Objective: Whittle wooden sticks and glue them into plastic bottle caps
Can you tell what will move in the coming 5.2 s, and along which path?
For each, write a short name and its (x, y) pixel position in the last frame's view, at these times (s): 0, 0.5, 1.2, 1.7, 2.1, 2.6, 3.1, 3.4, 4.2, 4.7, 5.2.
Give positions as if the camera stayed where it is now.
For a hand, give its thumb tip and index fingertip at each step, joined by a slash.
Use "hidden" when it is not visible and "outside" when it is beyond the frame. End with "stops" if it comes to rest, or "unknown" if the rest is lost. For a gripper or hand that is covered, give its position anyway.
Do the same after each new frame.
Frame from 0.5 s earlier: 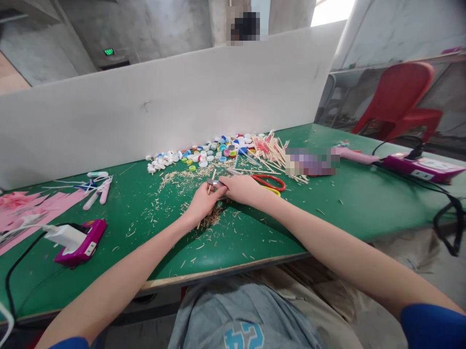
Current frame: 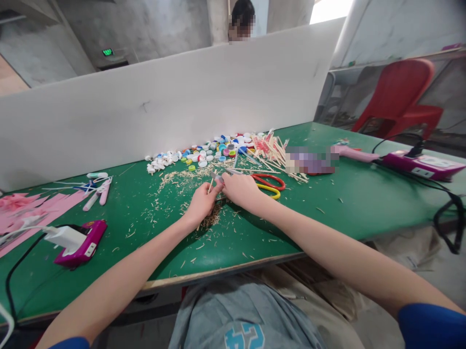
small silver knife blade: (219, 180) (213, 184) (214, 181) (228, 174) (220, 179) (217, 178) (222, 172) (213, 182) (220, 177) (215, 181) (216, 180)
right hand: (219, 180)/(225, 181) (219, 187)/(222, 188) (220, 185)/(223, 185) (228, 176)/(234, 180) (220, 181)/(226, 183) (220, 180)/(226, 183) (223, 174)/(231, 178) (219, 185)/(223, 185) (220, 179)/(227, 182) (218, 183)/(223, 184) (220, 184)/(226, 185)

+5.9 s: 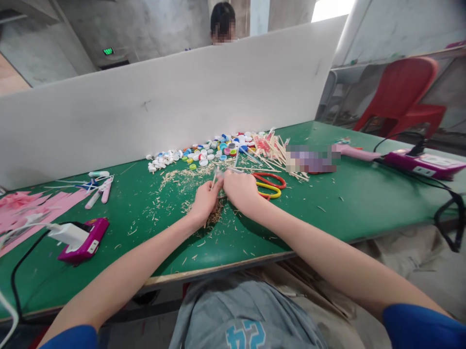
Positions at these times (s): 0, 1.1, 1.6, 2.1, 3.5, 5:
small silver knife blade: (220, 175) (218, 179) (233, 168) (221, 170) (229, 163) (216, 179)
right hand: (231, 175)/(234, 178) (218, 181)/(225, 181) (235, 168)/(243, 169) (222, 173)/(229, 174) (232, 169)/(241, 171) (220, 183)/(224, 182)

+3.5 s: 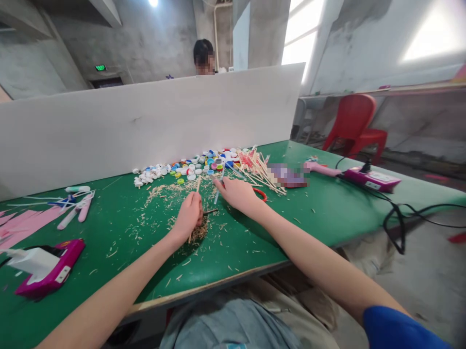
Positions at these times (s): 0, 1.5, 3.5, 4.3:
thin wooden stick: (195, 204) (194, 215) (195, 204) (194, 214)
small silver knife blade: (214, 178) (202, 193) (217, 183) (202, 193)
right hand: (216, 184)/(225, 185) (206, 198)/(210, 196) (223, 179)/(230, 181) (206, 197)/(208, 196)

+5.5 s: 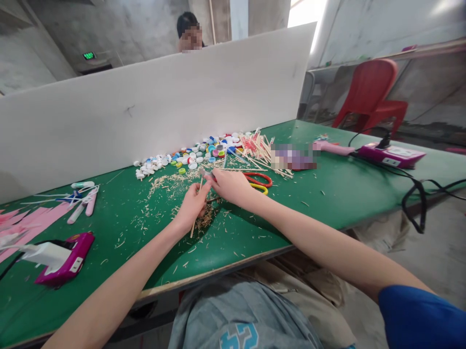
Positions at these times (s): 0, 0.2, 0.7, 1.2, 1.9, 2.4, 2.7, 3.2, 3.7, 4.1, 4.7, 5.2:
small silver knife blade: (208, 175) (204, 183) (204, 183) (205, 182) (213, 173) (208, 183) (207, 180) (220, 171) (206, 181) (203, 184) (204, 180) (202, 178)
left hand: (211, 180)/(204, 192) (213, 182)/(206, 191) (213, 183)/(206, 193) (210, 181)/(202, 193) (210, 181)/(202, 194) (212, 181)/(207, 190) (211, 181)/(203, 195) (206, 180)/(201, 193) (203, 184)/(200, 192) (203, 188)/(201, 192) stops
right hand: (207, 177)/(215, 178) (209, 188)/(212, 186) (209, 187)/(212, 185) (209, 186)/(213, 186) (212, 176)/(221, 181) (210, 187)/(214, 187) (210, 185)/(216, 185) (221, 168)/(232, 174) (204, 183)/(212, 184) (203, 186)/(212, 186) (203, 181)/(212, 182) (203, 180)/(212, 180)

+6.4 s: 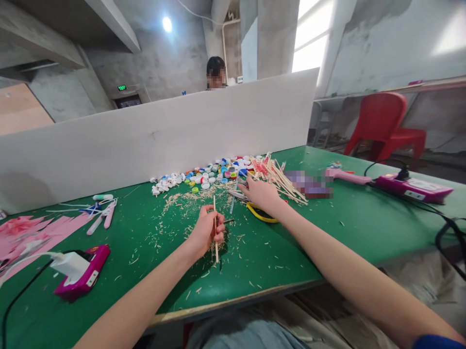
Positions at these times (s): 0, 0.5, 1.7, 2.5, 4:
thin wooden stick: (216, 229) (198, 220) (194, 195) (199, 198) (202, 196)
thin dark metal tool: (226, 222) (226, 222) (215, 224) (213, 219) (208, 221)
left hand: (220, 213)/(214, 208) (206, 205)/(207, 200) (199, 198)/(200, 201) (203, 198)/(203, 206) (206, 200)/(204, 208)
right hand: (240, 185)/(249, 184) (245, 183)/(245, 183) (226, 222)/(228, 222) (218, 220)/(226, 219) (214, 220)/(222, 216)

